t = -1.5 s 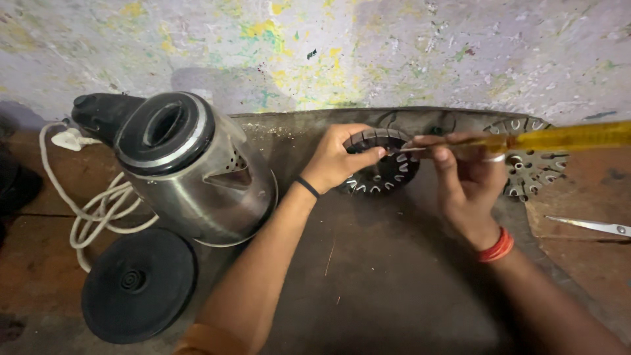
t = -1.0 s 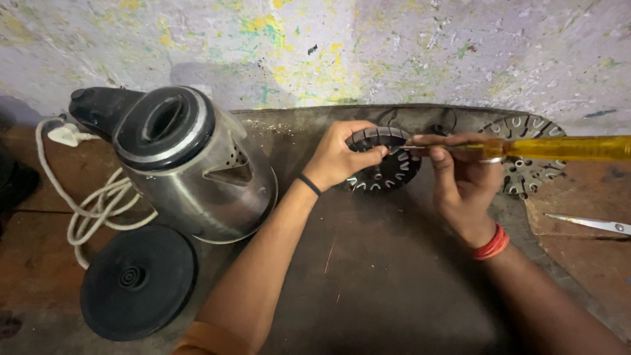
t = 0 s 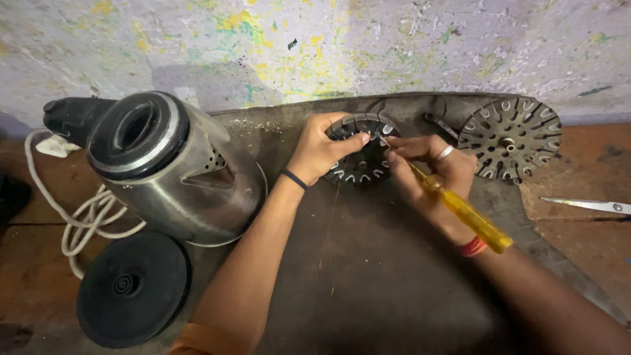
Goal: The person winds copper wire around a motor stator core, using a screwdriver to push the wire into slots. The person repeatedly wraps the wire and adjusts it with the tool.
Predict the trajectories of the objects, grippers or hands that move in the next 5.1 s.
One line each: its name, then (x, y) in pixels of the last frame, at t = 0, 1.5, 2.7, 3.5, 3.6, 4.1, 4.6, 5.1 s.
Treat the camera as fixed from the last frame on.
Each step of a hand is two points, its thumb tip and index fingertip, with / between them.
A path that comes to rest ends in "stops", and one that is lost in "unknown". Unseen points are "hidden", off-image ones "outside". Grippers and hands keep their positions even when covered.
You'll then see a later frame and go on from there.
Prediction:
slotted round stator core: (362, 151) (364, 148) (361, 149) (338, 161) (337, 162) stops
yellow-handled screwdriver: (444, 196) (424, 205) (473, 119) (471, 144) (468, 146) (462, 163) (456, 163) (460, 158)
thin copper wire: (336, 197) (344, 170) (332, 206) (319, 230) stops
left hand: (366, 139)/(365, 132) (367, 137)/(365, 131) (360, 130)/(359, 112) (327, 136)/(347, 132) (327, 137)/(347, 135) (330, 140)/(350, 139) stops
right hand: (394, 153)/(400, 151) (390, 159)/(396, 157) (423, 118)/(413, 117) (415, 143)/(402, 137) (412, 144)/(398, 139) (400, 156)/(394, 151) (396, 157)/(392, 154) (400, 153)/(399, 153)

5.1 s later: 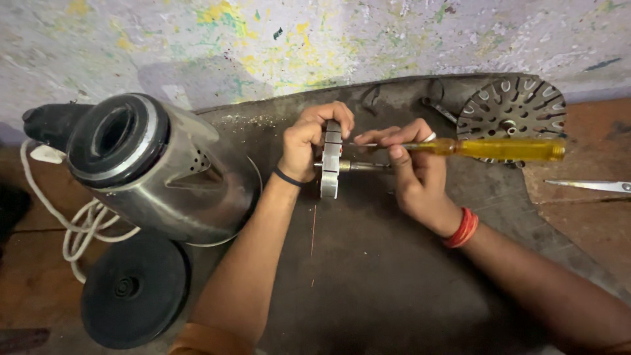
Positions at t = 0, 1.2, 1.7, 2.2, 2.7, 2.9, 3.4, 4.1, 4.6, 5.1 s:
slotted round stator core: (331, 161) (334, 165) (363, 166) (357, 164) (361, 157) (353, 157) (352, 158) (362, 157) stops
yellow-handled screwdriver: (456, 147) (434, 207) (418, 86) (420, 148) (410, 152) stops
thin copper wire: (314, 230) (315, 233) (313, 247) (316, 256) (327, 265) (334, 241) (352, 173) (340, 238) (370, 139) (368, 141)
left hand: (322, 138)/(341, 135) (326, 142)/(345, 139) (356, 137)/(370, 126) (349, 130)/(358, 116) (348, 124)/(352, 111) (346, 123)/(353, 116) (347, 120)/(352, 114) (342, 135)/(367, 137) (347, 136)/(359, 135) (362, 149)/(356, 149)
right hand: (392, 144)/(392, 144) (375, 174)/(377, 175) (419, 115)/(432, 119) (426, 149)/(448, 143) (385, 141)/(387, 115) (370, 167)/(356, 146) (367, 166)/(361, 153) (367, 238)/(343, 233) (389, 156)/(373, 141) (367, 163)/(368, 148)

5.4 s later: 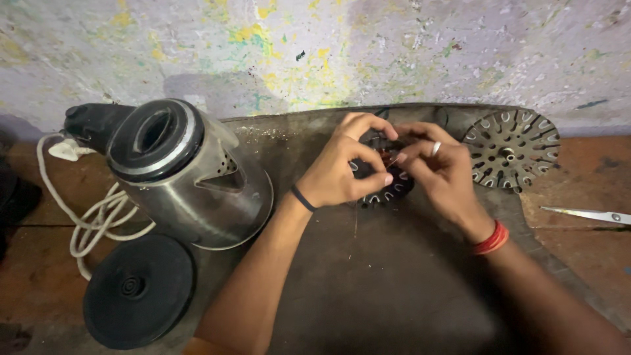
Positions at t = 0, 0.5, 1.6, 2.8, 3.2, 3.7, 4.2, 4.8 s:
thin copper wire: (357, 217) (373, 186) (370, 187) (375, 178) (375, 193) (363, 208) (363, 207) (368, 215)
left hand: (388, 183)/(380, 177) (390, 141)/(383, 131) (370, 158)/(390, 133) (376, 154)/(385, 131) (386, 154)/(384, 133) (380, 151)/(361, 146) (382, 153)/(367, 156) (388, 152)/(368, 163)
right hand: (405, 157)/(399, 159) (400, 156)/(393, 151) (387, 166)/(394, 138) (391, 158)/(391, 128) (390, 157)/(397, 128) (385, 162)/(391, 132) (389, 156)/(385, 132) (392, 153)/(384, 141)

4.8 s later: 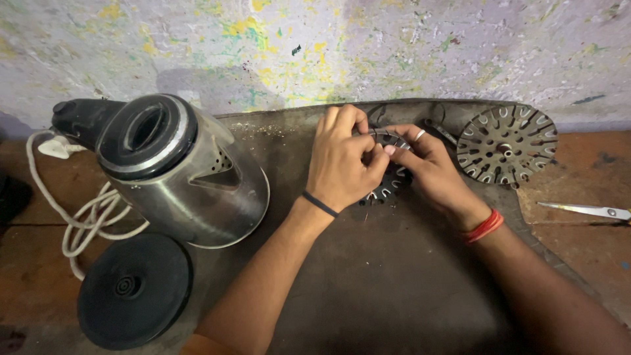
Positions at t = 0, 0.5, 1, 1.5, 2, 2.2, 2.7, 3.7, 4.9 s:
slotted round stator core: (386, 169) (394, 168) (389, 168) (393, 166) (393, 169) (397, 168) (396, 168) (391, 171) (368, 167)
thin copper wire: (367, 212) (376, 219) (361, 215) (363, 212) (386, 153) (370, 229) (386, 151) (390, 154) (379, 222)
left hand: (387, 149)/(367, 159) (392, 150)/(372, 168) (380, 150)/(364, 157) (382, 169)/(366, 176) (379, 153)/(363, 162) (385, 158)/(367, 169) (384, 151)/(366, 159) (379, 145)/(371, 142) (352, 119)/(368, 136)
right hand: (391, 150)/(383, 138) (392, 150)/(382, 141) (399, 152)/(386, 140) (397, 150)/(387, 142) (401, 153)/(405, 123) (397, 152)/(399, 125) (396, 153)/(394, 135) (402, 152)/(421, 124) (377, 165)/(389, 184)

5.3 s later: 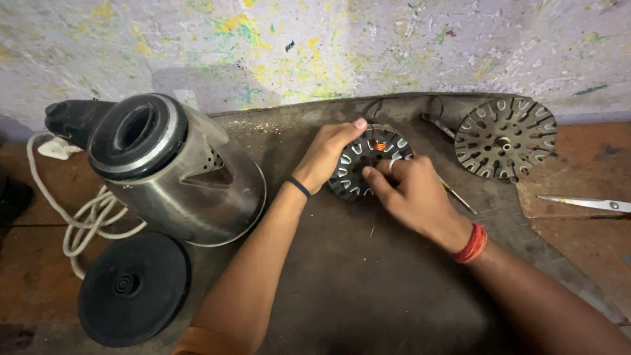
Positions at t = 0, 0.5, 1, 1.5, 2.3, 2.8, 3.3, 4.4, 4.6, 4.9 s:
thin copper wire: (374, 227) (371, 231) (367, 233) (372, 248) (360, 197) (358, 196) (359, 200) (337, 245) (352, 203) (365, 174)
left hand: (358, 122)/(366, 144) (377, 145)/(374, 144) (382, 146)/(378, 126) (380, 150)/(377, 133) (379, 144)/(379, 132) (380, 148)/(380, 125) stops
right hand: (368, 172)/(381, 187) (364, 178)/(376, 189) (360, 182)/(376, 195) (355, 194)/(373, 206) (331, 268)/(348, 263) (330, 255)/(342, 254) (331, 343)/(354, 313) (364, 223)/(349, 217) (349, 283)/(325, 275) (372, 251)/(328, 223)

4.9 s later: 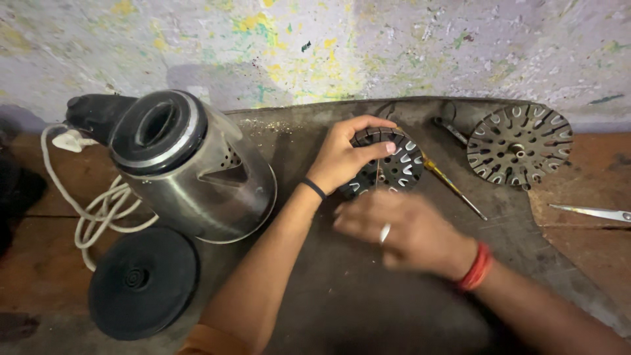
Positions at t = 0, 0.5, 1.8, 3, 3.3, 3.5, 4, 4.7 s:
slotted round stator core: (382, 165) (372, 166) (380, 166) (378, 167) (378, 166) (381, 168) (397, 166) (386, 169)
thin copper wire: (378, 176) (375, 201) (362, 201) (374, 211) (386, 152) (388, 152) (405, 147) (374, 191)
left hand: (392, 149)/(393, 129) (383, 140)/(391, 127) (392, 144)/(393, 127) (379, 138)/(391, 128) (371, 139)/(373, 133) (380, 146)/(372, 149) (399, 154)/(388, 158) (398, 142)/(377, 142)
right hand: (382, 252)/(339, 223) (399, 173)/(373, 160) (370, 271)/(343, 258) (389, 207)/(395, 202) (380, 186)/(403, 193) (391, 167)/(408, 177) (417, 136)/(425, 140) (420, 139)/(407, 117)

